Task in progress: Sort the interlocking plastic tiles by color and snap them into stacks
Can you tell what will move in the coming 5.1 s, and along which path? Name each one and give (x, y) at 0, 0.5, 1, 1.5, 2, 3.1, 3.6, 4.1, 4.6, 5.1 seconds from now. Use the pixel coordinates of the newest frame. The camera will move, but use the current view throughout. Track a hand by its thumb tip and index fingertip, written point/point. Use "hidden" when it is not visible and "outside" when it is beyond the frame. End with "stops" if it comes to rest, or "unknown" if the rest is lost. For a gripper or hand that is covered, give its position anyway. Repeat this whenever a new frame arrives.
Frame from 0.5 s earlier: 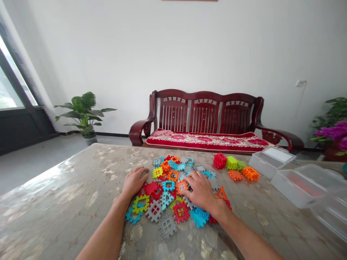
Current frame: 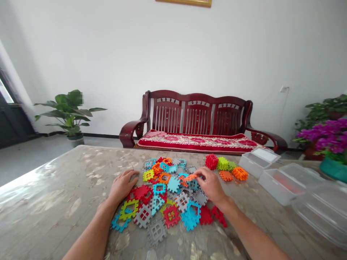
orange lattice tile: (190, 178) (207, 178) (226, 172) stops
orange frame tile: (164, 178) (164, 178) (164, 178) (164, 178) (164, 178) (171, 168) (202, 180) (202, 179) (234, 165) (240, 171)
right hand: (198, 177)/(194, 177) (209, 184)/(206, 176) (224, 175)/(228, 167) (225, 177)/(232, 170) (197, 178)/(194, 175) (177, 166)/(173, 166) (204, 175)/(200, 169) (203, 186)/(201, 170) (233, 168)/(231, 160) (242, 172)/(242, 168)

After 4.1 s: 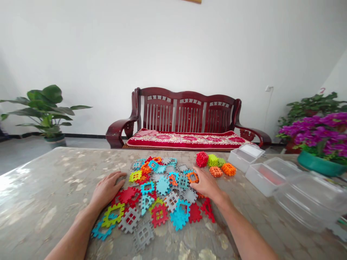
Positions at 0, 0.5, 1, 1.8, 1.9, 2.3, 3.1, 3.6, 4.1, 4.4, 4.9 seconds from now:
orange frame tile: (192, 177) (223, 161) (229, 168) stops
small lime green tile: hidden hidden hidden hidden hidden hidden hidden (152, 185) (149, 180) (169, 165) (179, 170)
left hand: (123, 179)/(126, 174) (123, 179)/(126, 174) (123, 179)/(125, 174) (124, 181)/(130, 176) stops
right hand: (193, 183)/(192, 168) (222, 165)/(221, 157) (231, 168)/(231, 164) (176, 182)/(172, 176) (171, 184)/(166, 179) (151, 191)/(150, 184) (151, 196)/(147, 188) (154, 197)/(150, 186) (149, 191)/(147, 182) (165, 170)/(164, 171) (185, 171)/(181, 171)

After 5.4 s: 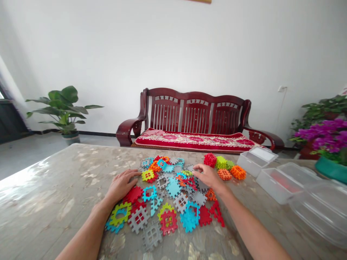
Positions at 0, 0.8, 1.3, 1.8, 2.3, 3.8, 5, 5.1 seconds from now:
small lime green tile: (188, 173) (223, 158) (222, 159) (221, 159) (221, 158) (221, 158) hidden hidden
right hand: (193, 172)/(193, 170) (220, 161)/(225, 154) (221, 161)/(226, 153) (221, 160)/(225, 153) (211, 163)/(207, 160) (207, 165)/(204, 160) (228, 162)/(228, 151) (228, 163)/(227, 152)

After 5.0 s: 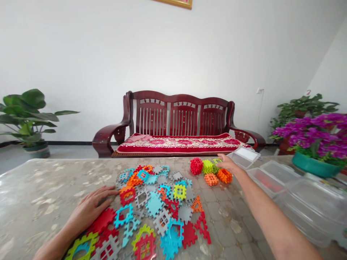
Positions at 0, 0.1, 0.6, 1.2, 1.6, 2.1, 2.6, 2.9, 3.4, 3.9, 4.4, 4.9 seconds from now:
lime green window tile: (179, 192) (179, 192) (179, 192) (182, 188) (210, 163) stops
pile of mixed plastic tiles: (149, 213) (149, 213) (149, 213) (149, 213) (149, 213) (149, 213) (155, 213) (157, 212) (159, 210) (163, 210) (160, 217) (158, 218)
left hand: (113, 200)/(117, 192) (113, 200)/(117, 192) (114, 199)/(118, 192) (114, 199)/(119, 192) (113, 199)/(118, 192) (110, 192)/(114, 182) (131, 192)/(131, 181) (127, 171)/(129, 171) (154, 171)/(154, 170) (169, 167)/(169, 165) (157, 171)/(158, 165) (125, 194)/(126, 185)
right hand: (215, 165)/(215, 153) (215, 166)/(214, 154) (197, 175)/(194, 166) (187, 194)/(178, 176) (214, 166)/(208, 154) (205, 168)/(201, 160) (189, 191)/(185, 183) (192, 186)/(189, 180) stops

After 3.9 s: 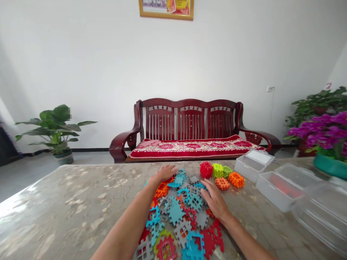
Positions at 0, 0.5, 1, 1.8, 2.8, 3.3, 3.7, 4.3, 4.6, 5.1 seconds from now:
lime green round-hole tile: (113, 251) (113, 251) (113, 251) (113, 251) (141, 222) (180, 204) (181, 201) (222, 163) (219, 165) (217, 166)
pile of mixed plastic tiles: (176, 212) (174, 219) (172, 221) (170, 217) stops
left hand: (180, 170)/(180, 169) (169, 175)/(169, 169) (141, 196)/(141, 188) (137, 199)/(142, 191) (137, 198)/(143, 191) stops
right hand: (202, 189)/(200, 182) (201, 190)/(199, 183) (201, 189)/(199, 183) (201, 194)/(199, 184) (148, 217)/(142, 212) (183, 193)/(179, 186) (179, 211)/(176, 193) (224, 168)/(218, 157) (222, 169)/(215, 159) (208, 177)/(201, 170)

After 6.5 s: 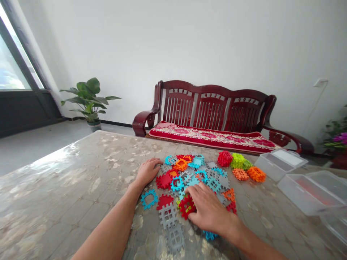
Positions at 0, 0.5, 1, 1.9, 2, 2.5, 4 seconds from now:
red window tile: (187, 206) (206, 175) (203, 180) (207, 185) stops
lime green arch tile: (181, 203) (208, 169) (207, 169) (207, 169) (208, 168) (208, 168) (238, 154)
right hand: (194, 212)/(186, 197) (214, 178)/(205, 167) (210, 180)/(202, 177) (221, 174)/(215, 168) (214, 171)/(213, 165) (206, 171)/(207, 160) (227, 162)/(226, 157)

